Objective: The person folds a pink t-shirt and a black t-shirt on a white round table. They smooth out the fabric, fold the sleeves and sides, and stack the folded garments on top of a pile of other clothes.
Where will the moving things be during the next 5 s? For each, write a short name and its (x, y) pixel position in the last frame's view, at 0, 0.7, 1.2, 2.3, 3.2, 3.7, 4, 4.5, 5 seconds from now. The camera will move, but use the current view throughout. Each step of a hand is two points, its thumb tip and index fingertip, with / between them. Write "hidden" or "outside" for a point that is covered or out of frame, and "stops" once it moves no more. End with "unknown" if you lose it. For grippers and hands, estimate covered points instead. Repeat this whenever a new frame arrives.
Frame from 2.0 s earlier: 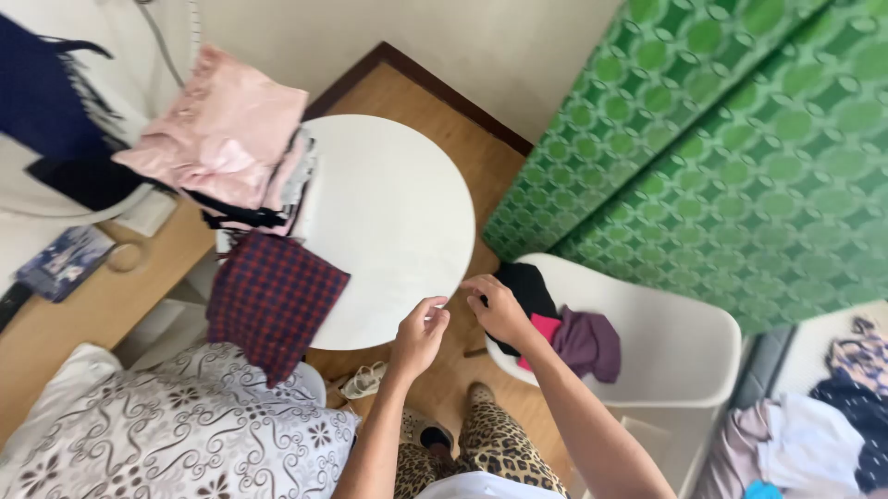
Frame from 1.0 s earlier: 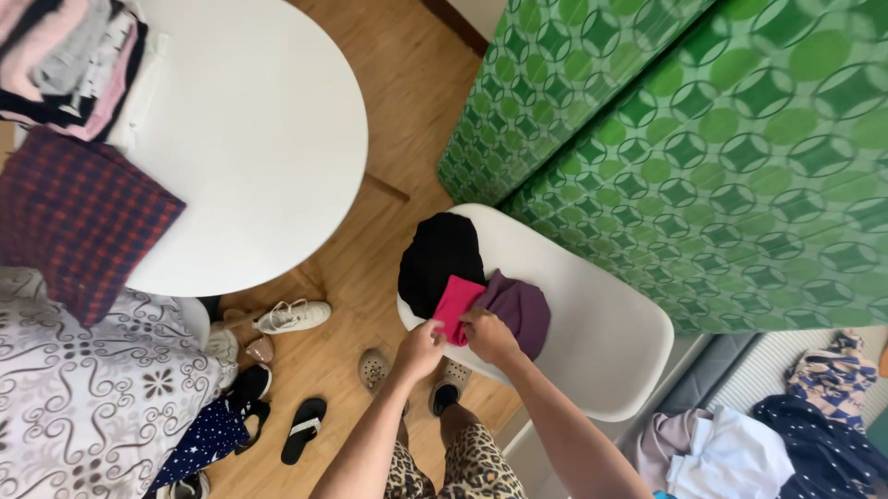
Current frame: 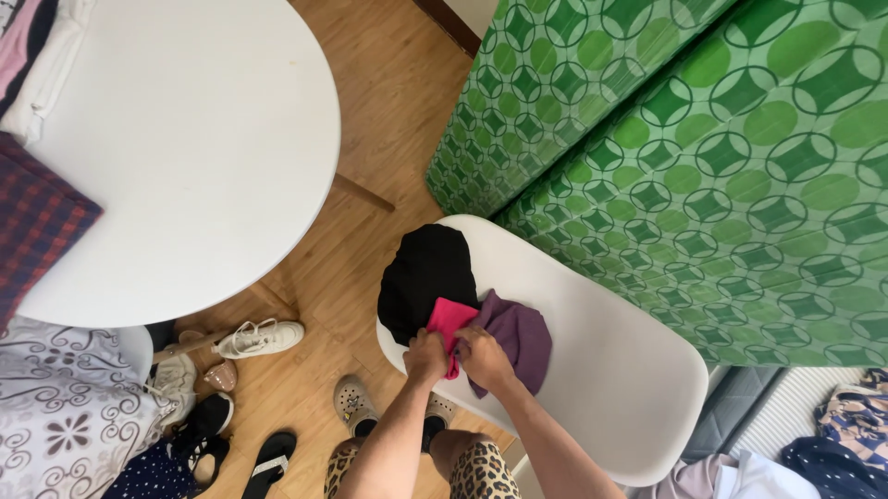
bright pink t-shirt: (451, 326) (456, 329) (453, 337) outside outside outside outside outside outside
left hand: (443, 351)/(440, 345) (460, 342)/(459, 337) (466, 377)/(435, 329) (27, 376)/outside outside outside outside outside outside
right hand: (464, 344)/(456, 333) (471, 341)/(465, 332) (457, 327)/(459, 316) (48, 232)/(49, 228) outside (2, 9)/outside (49, 12)/(13, 18) outside outside

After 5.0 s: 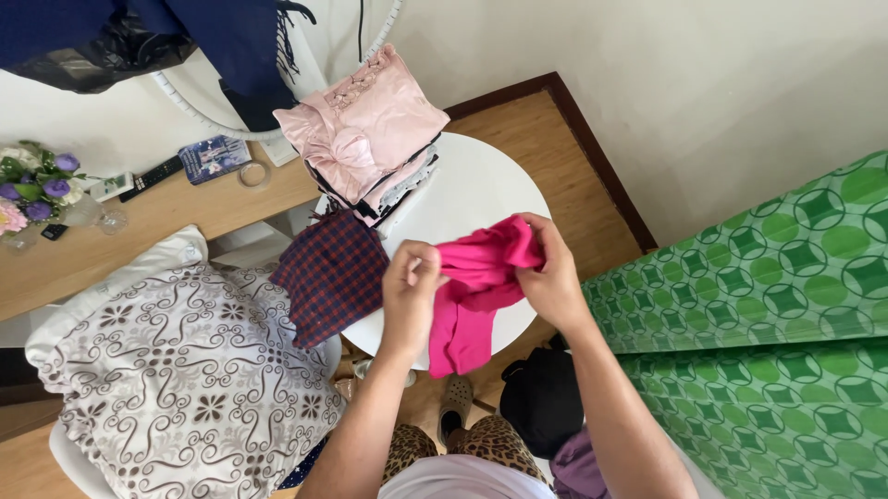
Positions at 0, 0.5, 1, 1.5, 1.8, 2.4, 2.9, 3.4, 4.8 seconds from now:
bright pink t-shirt: (476, 281) (478, 288) (477, 281) (473, 283) (524, 236) (459, 267) (489, 290) (463, 289) (457, 271)
left hand: (436, 251)/(440, 263) (391, 247)/(398, 259) (415, 256)/(397, 247) (508, 320)/(474, 273) (438, 306)/(439, 292) (356, 261)/(359, 265) (378, 282)/(378, 284) (373, 260)/(371, 265) (353, 303)/(342, 294)
right hand: (519, 261)/(518, 216) (577, 249)/(553, 248) (571, 219)/(557, 212) (506, 240)/(475, 232) (585, 223)/(592, 169) (581, 221)/(572, 209) (616, 223)/(604, 223) (530, 202)/(525, 198) (477, 306)/(461, 278)

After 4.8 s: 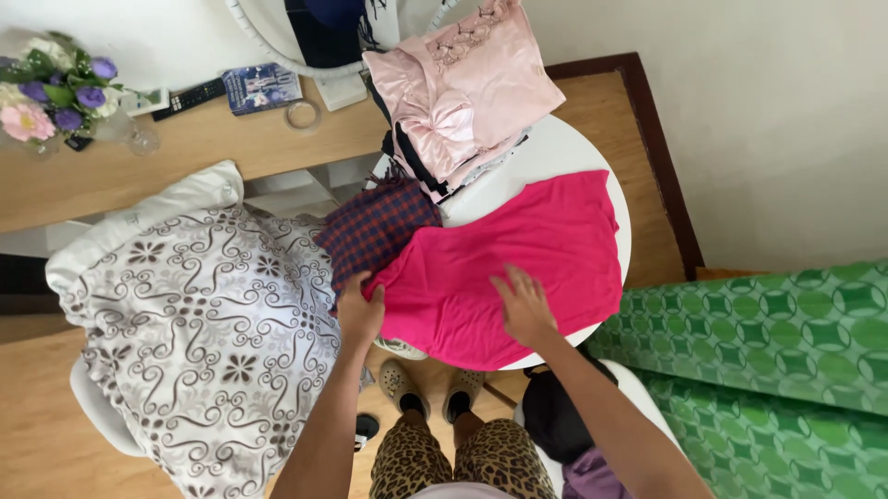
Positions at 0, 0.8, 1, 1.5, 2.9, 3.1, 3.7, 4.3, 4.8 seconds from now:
bright pink t-shirt: (497, 266) (504, 285) (507, 286) (512, 284) (534, 272) (534, 263) (529, 256) stops
left hand: (379, 284)/(367, 271) (397, 320)/(370, 292) (407, 320)/(373, 295) (375, 303)/(374, 298) (478, 247)/(470, 251) (453, 244)/(444, 229) (425, 244)/(416, 245) (432, 254)/(410, 232) (451, 290)/(439, 295)
right hand: (509, 306)/(497, 272) (411, 346)/(402, 312) (430, 361)/(426, 334) (456, 373)/(461, 373) (509, 370)/(513, 369) (518, 361)/(526, 354) (496, 304)/(495, 302) (522, 338)/(520, 314) (486, 287)/(495, 290)

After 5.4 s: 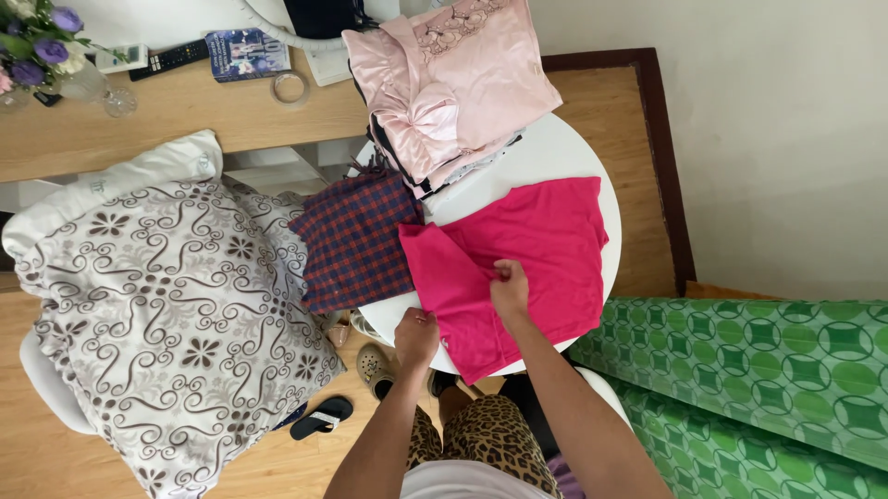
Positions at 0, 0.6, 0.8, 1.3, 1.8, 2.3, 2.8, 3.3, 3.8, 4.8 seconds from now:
bright pink t-shirt: (508, 266) (509, 259) (510, 255) (502, 261) (513, 261) (516, 271) (516, 277) (516, 277) (521, 277) (484, 284)
left hand: (431, 314)/(428, 317) (419, 239)/(402, 240) (409, 235)/(406, 244) (420, 235)/(404, 234) (471, 255)/(465, 233) (518, 262)/(519, 243) (581, 247)/(608, 233) (581, 220)/(590, 210) (572, 216)/(582, 211) (493, 230)/(500, 220)
right hand: (494, 280)/(495, 263) (458, 237)/(467, 228) (471, 220)/(477, 214) (495, 224)/(500, 213) (492, 269)/(500, 252) (582, 291)/(596, 273) (592, 306)/(602, 299) (595, 318)/(600, 310) (596, 324)/(601, 308) (540, 345)/(537, 323)

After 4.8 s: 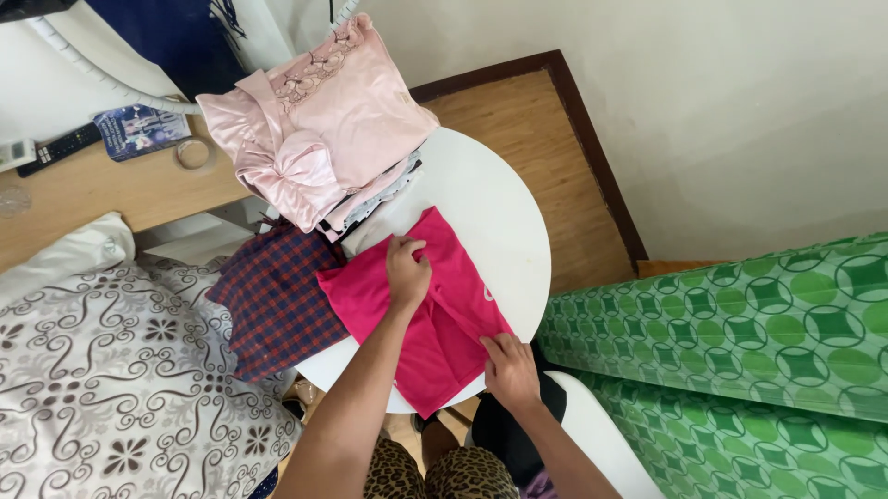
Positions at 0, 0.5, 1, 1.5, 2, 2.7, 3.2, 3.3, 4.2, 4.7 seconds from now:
bright pink t-shirt: (423, 312) (424, 308) (424, 305) (422, 298) (413, 301) (444, 335) (433, 317) (433, 317) (424, 308) (431, 306)
left hand: (421, 256)/(424, 245) (407, 279)/(396, 252) (372, 280)/(357, 253) (395, 332)/(403, 304) (407, 406)/(429, 347) (423, 428)/(446, 388) (410, 383)/(414, 382) (408, 376)/(409, 379) (379, 319)/(384, 314) (404, 339)/(386, 336)
right hand: (493, 359)/(485, 337) (475, 367)/(467, 345) (462, 363)/(465, 342) (445, 349)/(456, 322) (488, 317)/(486, 301) (511, 386)/(511, 358) (505, 342)/(492, 332) (495, 341)/(490, 334) (477, 276)/(477, 270) (458, 338)/(450, 317)

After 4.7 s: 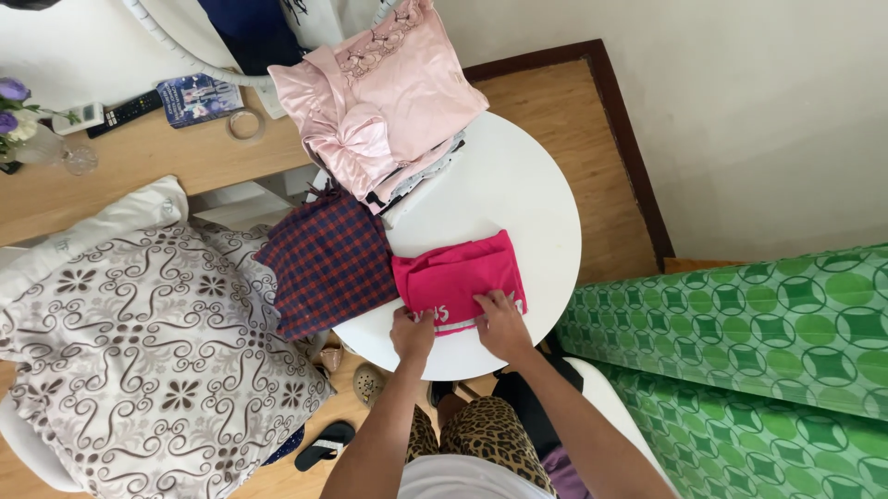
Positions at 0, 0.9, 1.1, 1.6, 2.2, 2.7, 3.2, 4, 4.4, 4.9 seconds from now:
bright pink t-shirt: (459, 283) (410, 306) (408, 304) (360, 261) (361, 118) (350, 79) (369, 60) stops
left hand: (431, 311)/(412, 307) (449, 345)/(457, 305) (375, 311)/(375, 285) (297, 283)/(333, 260) (283, 126)/(303, 115) (317, 109)/(258, 80) (366, 110)/(339, 65) (377, 117)/(347, 72) (412, 223)/(408, 181) (452, 342)/(464, 307)
right hand: (483, 315)/(477, 295) (457, 305)/(441, 304) (433, 292)/(411, 291) (440, 223)/(415, 221) (427, 57)/(415, 62) (407, 36)/(407, 0) (352, 79)/(339, 50) (391, 75)/(389, 38) (462, 209)/(469, 184) (491, 346)/(507, 327)

